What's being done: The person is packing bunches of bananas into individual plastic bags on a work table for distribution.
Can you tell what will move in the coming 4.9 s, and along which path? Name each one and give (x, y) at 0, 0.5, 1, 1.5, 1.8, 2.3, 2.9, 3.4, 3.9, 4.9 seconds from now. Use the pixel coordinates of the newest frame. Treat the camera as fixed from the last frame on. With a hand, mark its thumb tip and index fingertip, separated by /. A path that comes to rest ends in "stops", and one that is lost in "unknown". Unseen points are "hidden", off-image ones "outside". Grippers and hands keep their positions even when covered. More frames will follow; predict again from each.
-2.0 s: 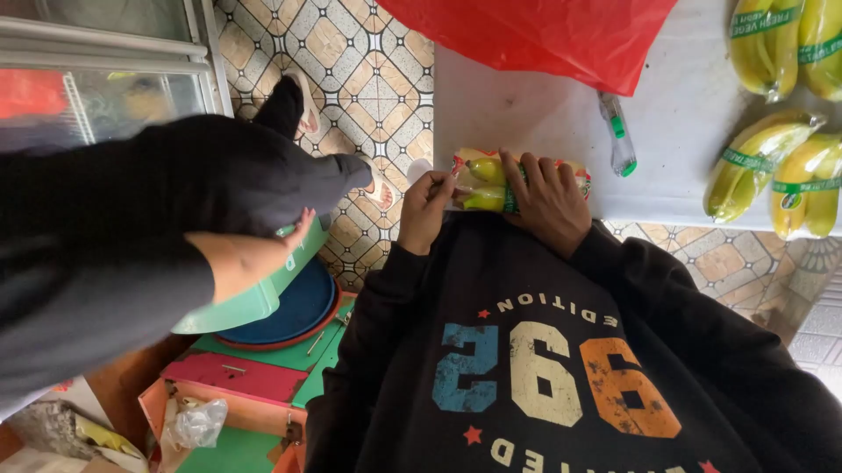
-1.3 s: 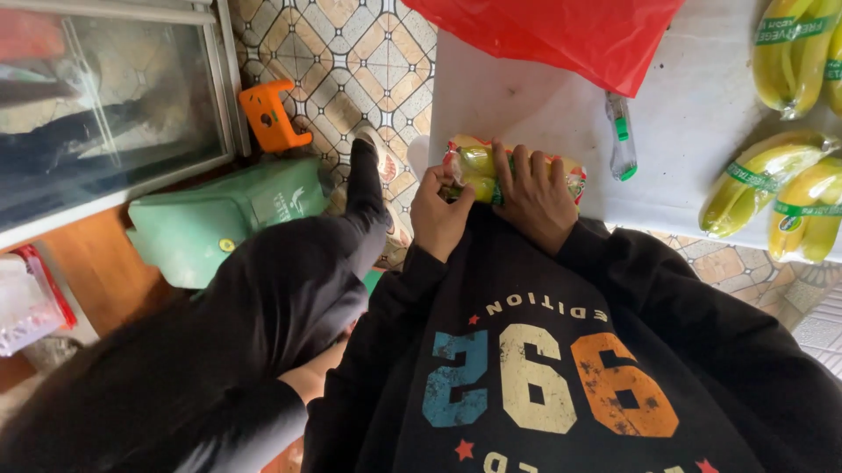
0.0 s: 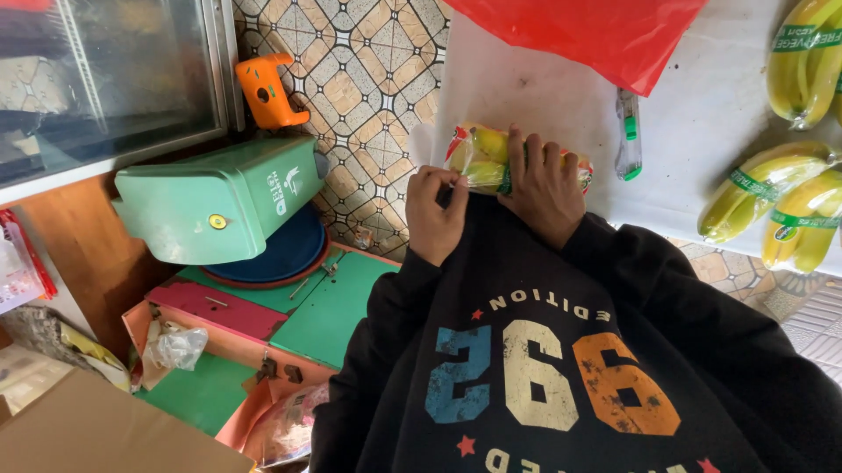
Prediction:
banana bunch with green tape band: (503, 164) (498, 167) (496, 175) (496, 175) (499, 174) (499, 174) (501, 175) (513, 177) (526, 173) (523, 169)
left hand: (464, 177)/(457, 187) (453, 176)/(455, 180) (434, 161)/(456, 168) (439, 156)/(441, 164) (460, 174)/(465, 177) (427, 174)/(446, 152) (485, 192)/(508, 138) (485, 177)/(517, 141) (487, 192)/(515, 139) (494, 192)/(512, 135)
right hand: (506, 194)/(515, 125) (486, 189)/(506, 130) (492, 198)/(502, 138) (495, 194)/(501, 142) (490, 196)/(500, 140) (494, 201)/(504, 140) (487, 193)/(516, 146) (505, 210)/(527, 150) (595, 184)/(583, 191) (574, 197)/(576, 192)

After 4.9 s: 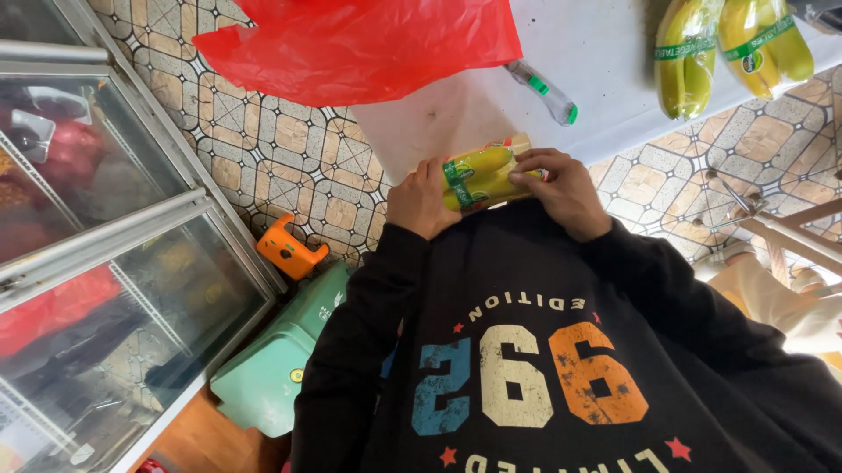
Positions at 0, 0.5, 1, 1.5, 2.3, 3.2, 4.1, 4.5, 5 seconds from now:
left hand: (461, 214)/(440, 163) (461, 213)/(437, 166) (455, 213)/(439, 163) (445, 198)/(436, 162) (468, 200)/(457, 159) (463, 183)/(448, 162) (456, 168)/(459, 155) (453, 208)/(450, 142) (460, 203)/(453, 145)
right hand: (513, 174)/(514, 169) (547, 182)/(548, 183) (531, 179)/(530, 169) (489, 203)/(459, 145) (480, 173)/(472, 159) (487, 172)/(462, 154) (476, 218)/(460, 148) (476, 208)/(456, 151) (535, 151)/(520, 136)

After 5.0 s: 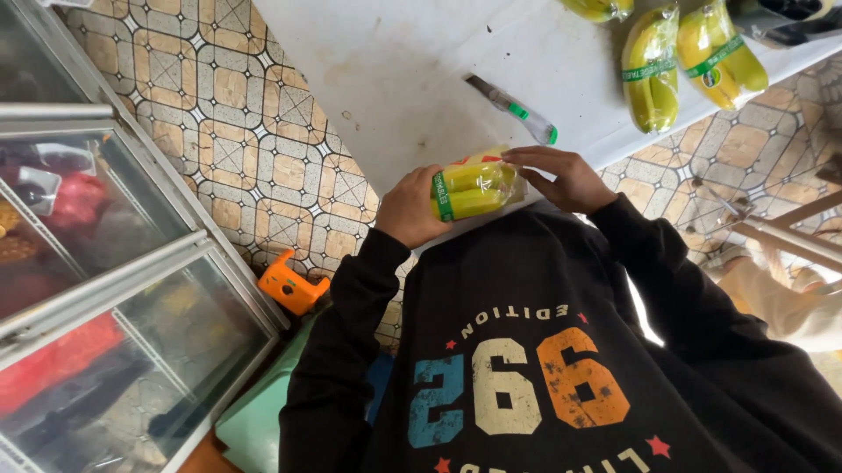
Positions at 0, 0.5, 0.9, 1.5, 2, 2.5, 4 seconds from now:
banana bunch with green tape band: (451, 193) (450, 194) (448, 190) (446, 189) (443, 188) (438, 176) (435, 168)
left hand: (453, 225)/(442, 172) (450, 227)/(442, 172) (455, 220)/(442, 166) (451, 222)/(441, 166) (444, 220)/(433, 167) (447, 209)/(425, 156) (457, 193)/(421, 155)
right hand: (520, 172)/(504, 158) (510, 163)/(505, 162) (519, 162)/(514, 161) (515, 168)/(500, 154) (519, 161)/(514, 162) (504, 164)/(500, 153) (469, 209)/(474, 167)

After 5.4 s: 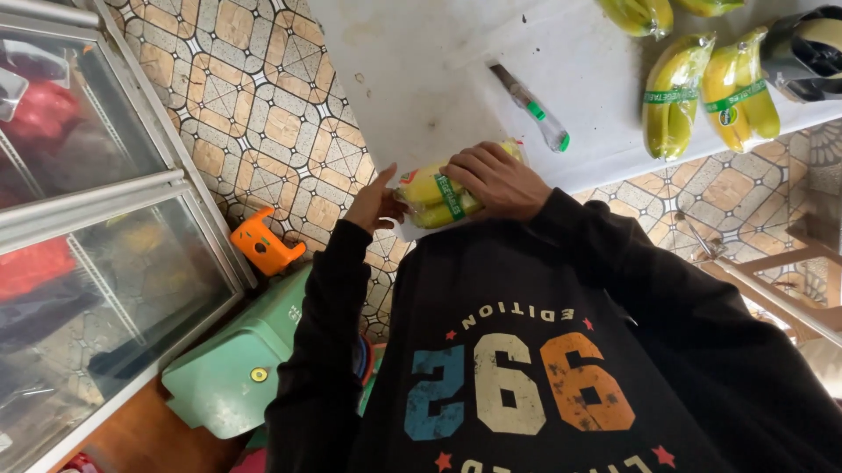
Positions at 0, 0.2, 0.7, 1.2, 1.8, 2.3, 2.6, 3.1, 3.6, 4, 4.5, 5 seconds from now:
banana bunch with green tape band: (447, 194) (447, 197) (452, 198) (448, 198) (448, 204) (449, 202) (453, 205) (456, 201) (457, 191) (460, 184) (462, 174) (454, 181)
yellow and red cling film roll: (454, 168) (454, 168) (454, 168) (454, 168) (454, 168) (454, 168) (454, 168) (454, 168) (447, 167) (452, 159) (470, 159) (470, 159)
left hand: (394, 162)/(409, 201) (413, 178)/(406, 191) (384, 166)/(392, 180) (380, 171)/(388, 184) (387, 176)/(399, 188) (454, 234)/(437, 170) (454, 231)/(454, 168) (459, 228)/(456, 172) (450, 192)/(450, 166) stops
right hand: (457, 211)/(446, 170) (458, 211)/(446, 174) (465, 189)/(453, 175) (457, 191)/(449, 174) (454, 222)/(449, 182) (457, 220)/(450, 179) (461, 227)/(450, 179) (454, 222)/(452, 176) (464, 196)/(458, 173) (464, 192)/(460, 174) (486, 179)/(480, 168) (515, 152)/(502, 139)

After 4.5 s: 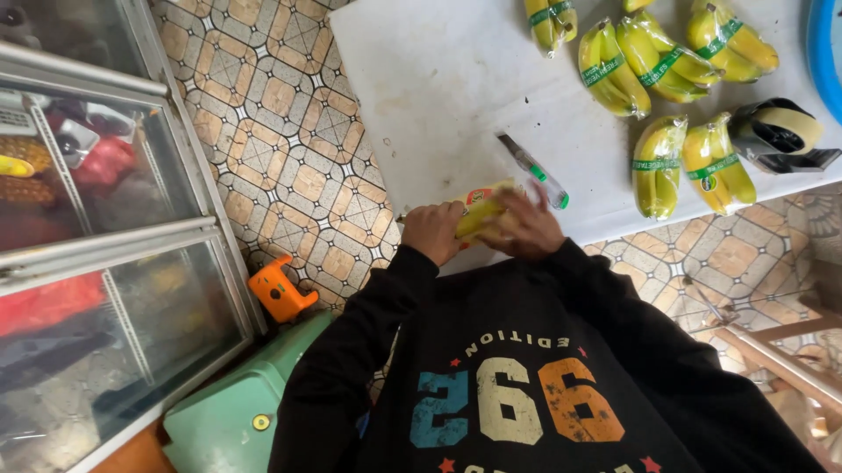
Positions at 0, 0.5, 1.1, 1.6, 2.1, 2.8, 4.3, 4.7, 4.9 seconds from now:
banana bunch with green tape band: (467, 222) (460, 229) (456, 210) (459, 207) (449, 221) (466, 253) (462, 238) (454, 235) (443, 236)
yellow and red cling film roll: (467, 202) (467, 202) (467, 202) (467, 202) (454, 219) (438, 240) (449, 218) (434, 223) (420, 238)
left hand: (456, 238)/(456, 215) (458, 243)/(457, 216) (454, 225)/(449, 200) (450, 214)/(445, 197) (446, 239)/(409, 210) (416, 245)/(419, 237) (461, 262)/(443, 218) (453, 251)/(425, 215) (415, 254)/(397, 215)
right hand: (487, 226)/(482, 216) (513, 204)/(501, 193) (504, 203)/(503, 161) (499, 218)/(498, 169) (465, 244)/(447, 199) (501, 255)/(446, 235) (483, 244)/(441, 223) (461, 261)/(433, 212) (459, 260)/(427, 212)

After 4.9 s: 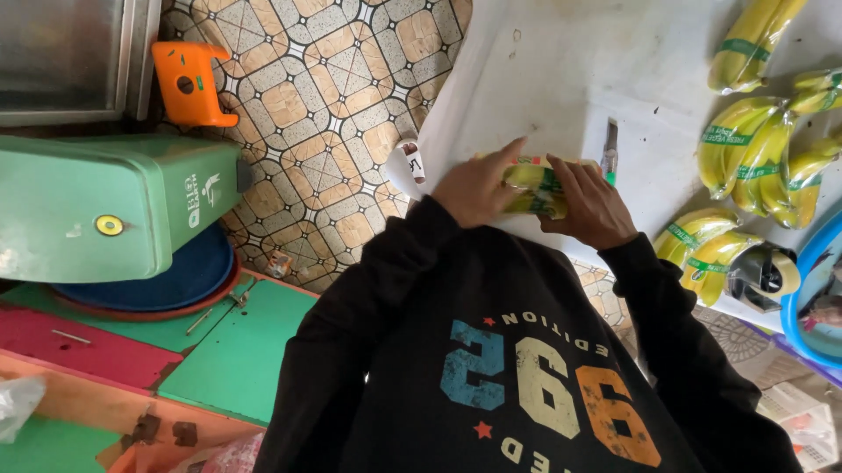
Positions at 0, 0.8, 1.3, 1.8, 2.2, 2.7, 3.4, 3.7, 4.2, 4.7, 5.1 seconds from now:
banana bunch with green tape band: (542, 189) (545, 194) (549, 191) (547, 164) (547, 170) (549, 173) (559, 173) (558, 170) (553, 169) (551, 162) (554, 172)
left hand: (516, 190)/(527, 137) (501, 178)/(511, 169) (499, 176)/(506, 175) (523, 177)/(521, 159) (519, 176)/(507, 160) (510, 169)/(504, 165) (500, 163)/(505, 159) (489, 177)/(496, 173) (500, 185)/(503, 176) (500, 176)/(501, 166) (547, 201)/(543, 132)
right hand: (533, 220)/(551, 156) (533, 214)/(560, 170) (535, 211)/(562, 165) (525, 185)/(565, 139) (527, 188)/(564, 144) (536, 190)/(565, 147) (533, 193)/(572, 153) (527, 191)/(573, 149) (521, 185)/(568, 148) (524, 169)/(566, 143) (547, 185)/(562, 160)

